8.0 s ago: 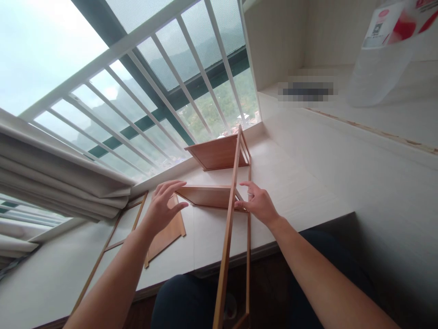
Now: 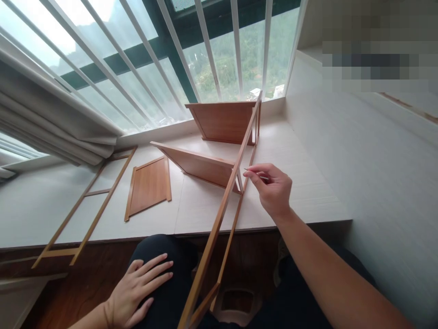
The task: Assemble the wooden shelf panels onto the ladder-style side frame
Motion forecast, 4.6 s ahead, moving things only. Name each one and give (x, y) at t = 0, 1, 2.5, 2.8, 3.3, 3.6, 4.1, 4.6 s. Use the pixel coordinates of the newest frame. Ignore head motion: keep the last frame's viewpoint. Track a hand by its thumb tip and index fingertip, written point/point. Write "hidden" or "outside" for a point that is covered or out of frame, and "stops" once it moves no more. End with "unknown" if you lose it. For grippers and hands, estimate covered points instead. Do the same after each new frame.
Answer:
small metal hex key: (264, 177) (275, 173) (256, 173) (254, 172) (254, 170) (255, 171) (256, 173) hidden
small metal screw: (246, 170) (252, 164) (238, 170) (236, 167) stops
wooden shelf panel: (201, 166) (201, 166) (193, 168) (192, 167) (191, 164) (191, 164) stops
left hand: (149, 295)/(173, 275) (155, 218)/(169, 214) (231, 167)/(232, 169) (231, 164)/(232, 165) (232, 162)/(233, 161) (239, 167)/(245, 157) (244, 171)/(245, 159) (238, 172)/(246, 161)
right hand: (247, 173)/(248, 172) (255, 166)/(254, 162) (237, 169)/(236, 168) (235, 168)/(235, 169) (236, 165)/(237, 167) (238, 164)/(238, 166) (239, 166)/(240, 166) (254, 163)/(250, 164)

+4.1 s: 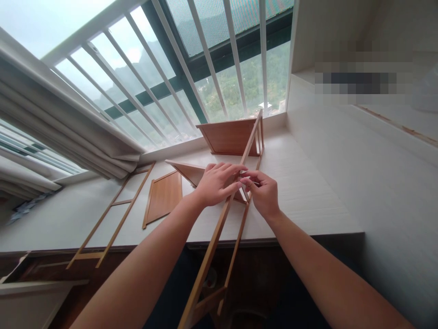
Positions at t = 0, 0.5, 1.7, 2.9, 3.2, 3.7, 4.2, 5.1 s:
small metal hex key: (256, 183) hidden (255, 177) (254, 179) (254, 180) (252, 179) (245, 186) (252, 178)
left hand: (244, 181)/(246, 171) (239, 182)/(247, 172) (245, 174)/(243, 179) stops
right hand: (240, 178)/(241, 177) (254, 174)/(250, 175) (262, 175)/(261, 176) (257, 181)/(256, 179) (258, 183)/(255, 180) (259, 183)/(254, 181) (249, 184)/(250, 188) (257, 182)/(257, 180)

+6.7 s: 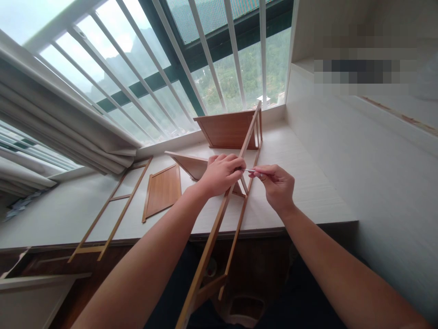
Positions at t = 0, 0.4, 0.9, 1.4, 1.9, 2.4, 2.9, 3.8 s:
right hand: (255, 174)/(255, 171) (256, 173)/(255, 172) (254, 171)/(257, 175) (254, 173)/(259, 165) (258, 173)/(262, 165) (258, 172)/(261, 165) (256, 172)/(258, 174) (259, 173)/(253, 174)

